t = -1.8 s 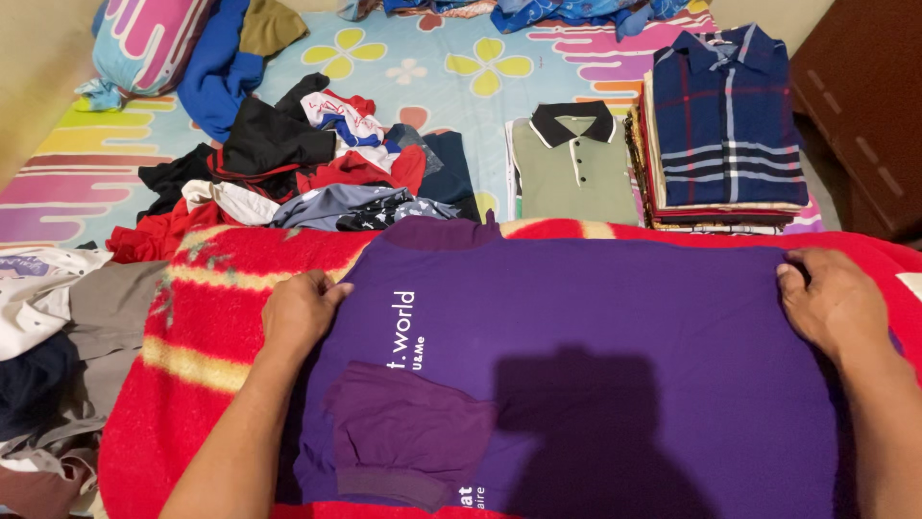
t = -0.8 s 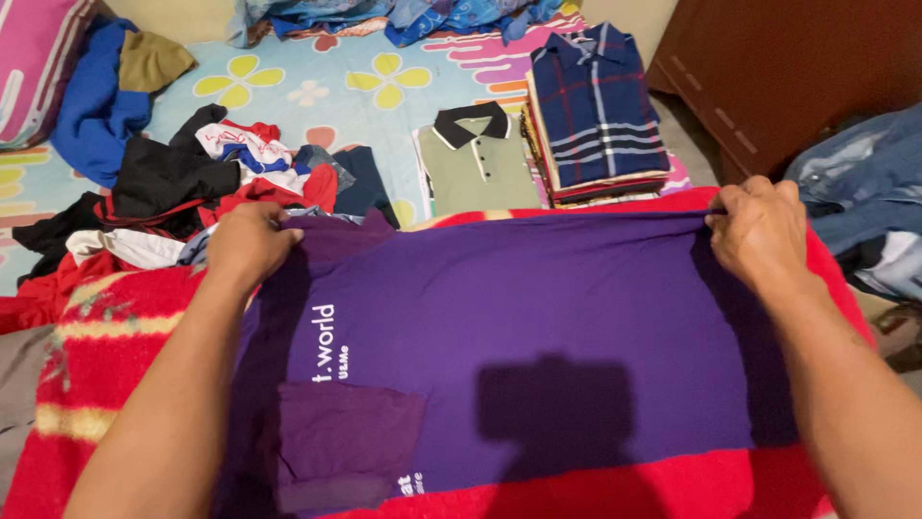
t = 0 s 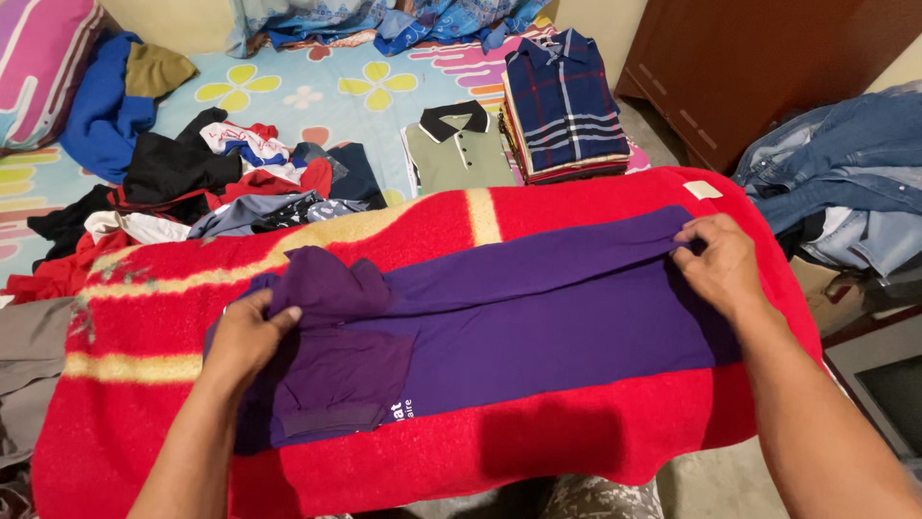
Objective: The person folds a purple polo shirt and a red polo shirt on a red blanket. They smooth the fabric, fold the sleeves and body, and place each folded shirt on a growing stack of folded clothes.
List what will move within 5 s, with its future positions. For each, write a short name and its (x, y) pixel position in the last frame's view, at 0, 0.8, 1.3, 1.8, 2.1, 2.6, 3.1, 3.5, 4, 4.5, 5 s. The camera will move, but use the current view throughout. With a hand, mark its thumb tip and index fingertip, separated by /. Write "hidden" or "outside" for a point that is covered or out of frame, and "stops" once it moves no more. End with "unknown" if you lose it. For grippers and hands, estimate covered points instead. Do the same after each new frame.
purple polo shirt: (483, 326) (469, 335) (478, 342) (464, 341) (467, 336) (473, 333) (458, 331) (459, 332) (451, 333) (456, 335) (461, 336)
left hand: (299, 315)/(301, 308) (283, 351)/(271, 342) (296, 363)/(288, 347) (240, 289)/(240, 280) (256, 297)/(266, 274) (242, 297)/(247, 286) (255, 297)/(266, 286) (263, 292)/(264, 283) (252, 337)/(274, 317) (245, 395)/(280, 363) (272, 460)/(300, 406)
right hand: (675, 252)/(680, 239) (708, 303)/(687, 283) (416, 313)/(416, 283) (362, 332)/(350, 313) (392, 412)/(355, 421) (252, 329)/(272, 306) (248, 328)/(247, 314) (240, 349)/(238, 335) (395, 404)/(364, 395) (384, 440)/(344, 427) (391, 419)/(361, 410)

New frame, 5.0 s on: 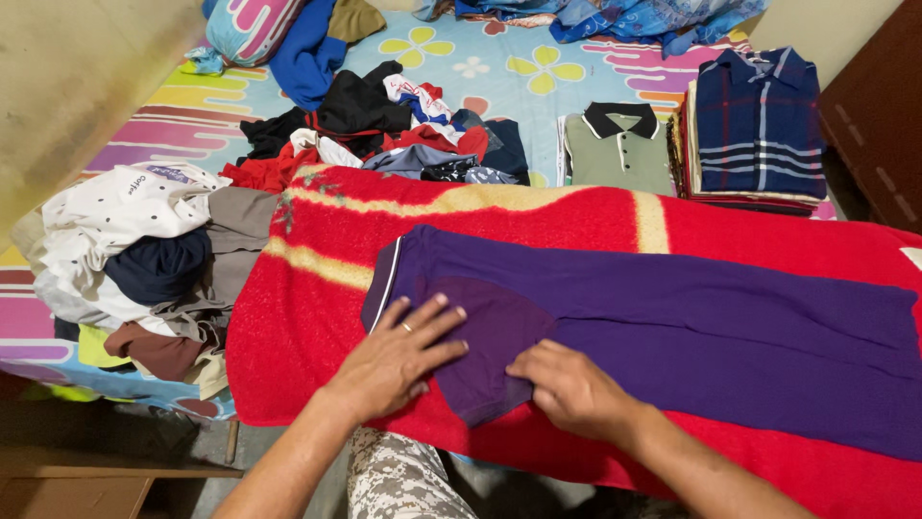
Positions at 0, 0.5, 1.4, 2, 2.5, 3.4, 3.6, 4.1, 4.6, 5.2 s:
purple polo shirt: (634, 332) (633, 334) (630, 333) (638, 329) (626, 343) (613, 337) (618, 331) (629, 325) (603, 324) (492, 325)
left hand: (425, 387)/(458, 348) (449, 302)/(459, 296) (441, 256)/(432, 247) (495, 293)/(488, 261) (601, 319)/(603, 282) (684, 342)/(687, 298) (684, 339)/(685, 293) (644, 298)/(636, 260) (636, 312)/(630, 276) (376, 240)/(424, 239)
right hand: (540, 388)/(515, 370) (531, 285)/(529, 268) (521, 292)/(521, 261) (550, 311)/(571, 270) (738, 321)/(757, 284) (871, 325)/outside (877, 345)/(894, 302) outside (807, 248)/(807, 151) (439, 261)/(445, 218)

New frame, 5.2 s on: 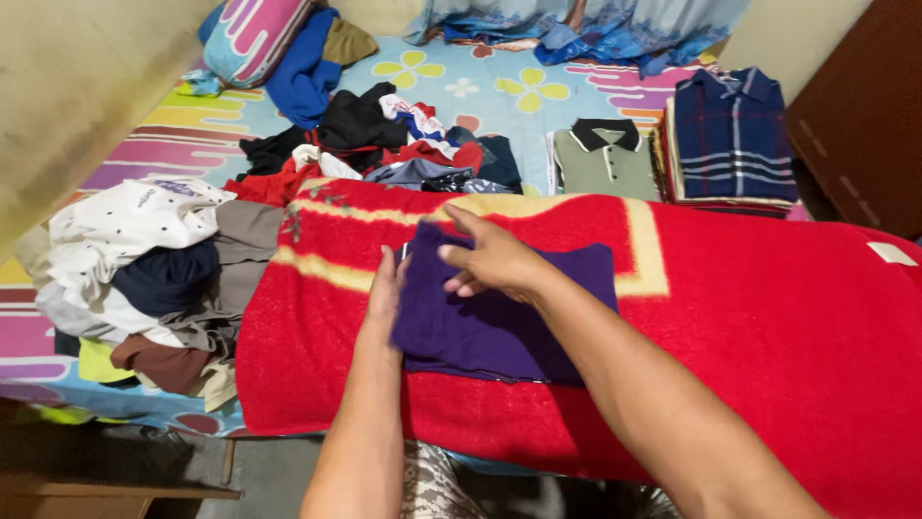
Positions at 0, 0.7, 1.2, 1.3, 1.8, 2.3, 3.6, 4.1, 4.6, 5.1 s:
purple polo shirt: (497, 320) (485, 309) (493, 310) (496, 310) (444, 313) (502, 320) (629, 229) (601, 220) (617, 169) (614, 160)
left hand: (386, 242)/(429, 242) (398, 264)/(381, 240) (472, 288)/(455, 259) (456, 291)/(439, 266) (423, 317)/(455, 301) (474, 312)/(509, 298) (570, 174)/(605, 166) (565, 170)/(565, 144) (579, 133)/(565, 110) (582, 136)/(564, 138)
right hand: (450, 258)/(453, 219) (546, 312)/(563, 272) (569, 305)/(566, 295) (569, 299)/(563, 289) (418, 437)/(376, 376) (616, 301)/(610, 284) (703, 190)/(670, 175) (660, 193)/(650, 171) (667, 131)/(658, 115) (647, 129)/(649, 133)

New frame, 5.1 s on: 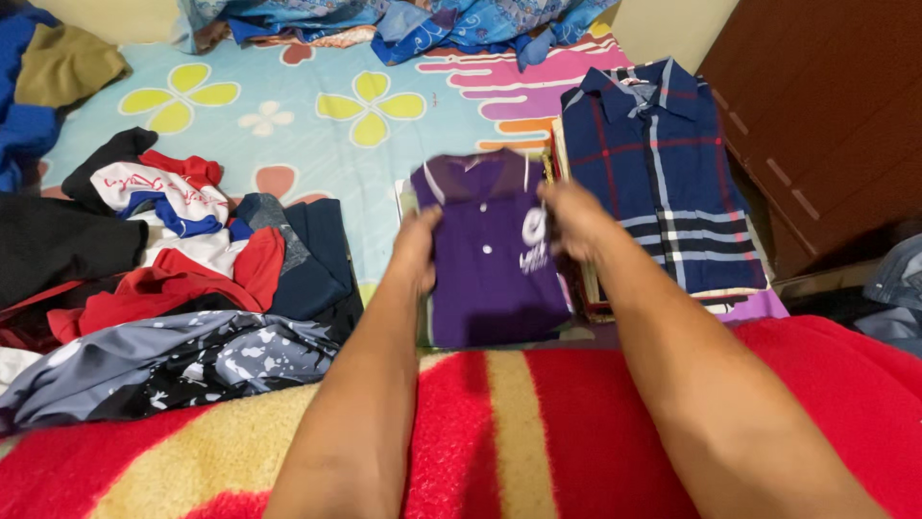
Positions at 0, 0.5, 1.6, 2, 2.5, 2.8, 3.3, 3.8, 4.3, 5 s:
grey and black patterned garment: (173, 363) (173, 363) (173, 363) (213, 340) (227, 401) (249, 461) outside outside outside outside
red and black polo shirt: (180, 288) (180, 288) (180, 288) (180, 288) (180, 288) (180, 288) (180, 288) (180, 288) (182, 316) (283, 375)
left hand: (440, 209)/(422, 202) (438, 292)/(415, 241) (264, 372)/(234, 341) (204, 354)/(186, 333) (318, 461)/(326, 428) (267, 512)/(222, 460) outside (30, 412)/(21, 391) (184, 335)/(148, 348) (328, 466)/(329, 446)
right hand: (536, 186)/(544, 181) (549, 262)/(541, 228) (303, 425)/(319, 370) (305, 419)/(322, 367) (314, 424)/(321, 355) (340, 448)/(331, 428) (290, 475)/(286, 432) (292, 468)/(284, 457) (286, 470)/(276, 458) (377, 373)/(355, 369)

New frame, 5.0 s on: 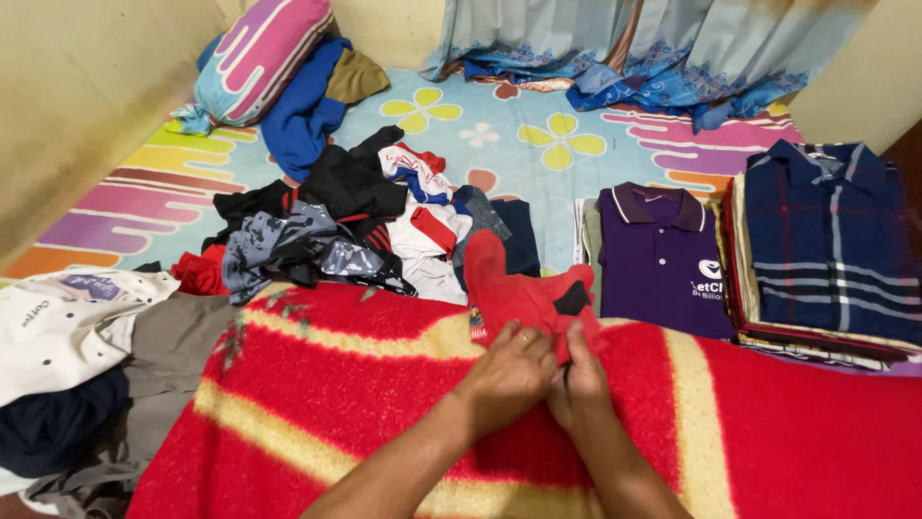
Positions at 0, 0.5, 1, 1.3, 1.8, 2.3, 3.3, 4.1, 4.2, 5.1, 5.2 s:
red and black polo shirt: (530, 300) (517, 392) outside outside outside outside outside outside outside outside outside
left hand: (542, 377)/(542, 365) (466, 430)/(453, 415) (460, 461)/(454, 420) (382, 430)/(383, 415) (265, 454)/(240, 434) outside/(470, 497) outside outside outside outside outside
right hand: (571, 329)/(548, 324) (559, 420)/(553, 367) outside outside outside/(634, 447) outside outside outside outside outside outside

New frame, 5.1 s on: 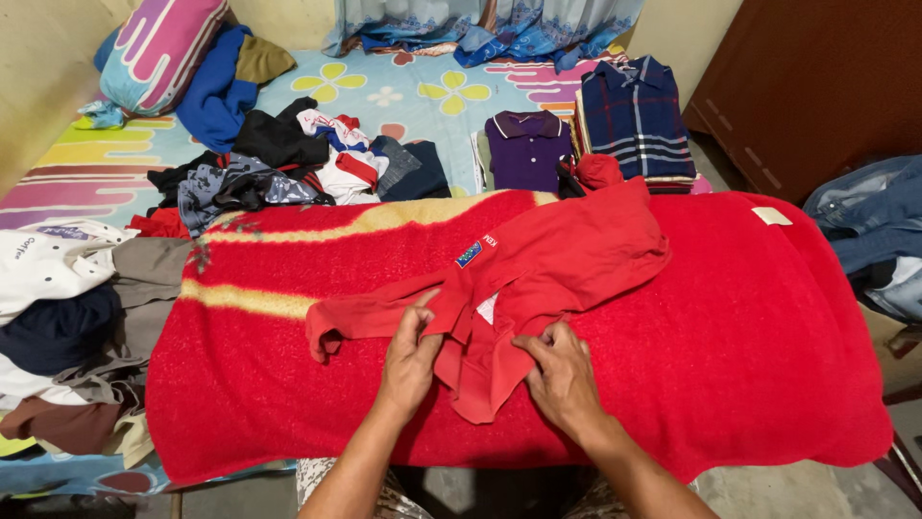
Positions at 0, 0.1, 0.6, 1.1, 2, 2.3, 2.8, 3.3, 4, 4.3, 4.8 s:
red and black polo shirt: (526, 281) (523, 282) (545, 234) (562, 175) (555, 247) (552, 242) (581, 172) (643, 163) (593, 260) (561, 322) (532, 312)
left hand: (439, 333)/(436, 322) (442, 328)/(441, 312) (466, 255)/(484, 186) (464, 103)/(468, 86) (474, 237)/(459, 195) (420, 188)/(416, 181) (481, 150)/(499, 122) (505, 97)/(486, 44) (443, 310)/(458, 292) (385, 304)/(363, 273) (312, 255)/(315, 275)
right hand: (536, 365)/(518, 340) (538, 355)/(523, 334) (654, 202)/(636, 192) (754, 130)/(719, 128) (700, 211)/(702, 193) (711, 203)/(710, 201) (742, 150)/(707, 118) (894, 61)/outside (614, 70)/outside (522, 206)/(516, 164) (585, 252)/(593, 218)

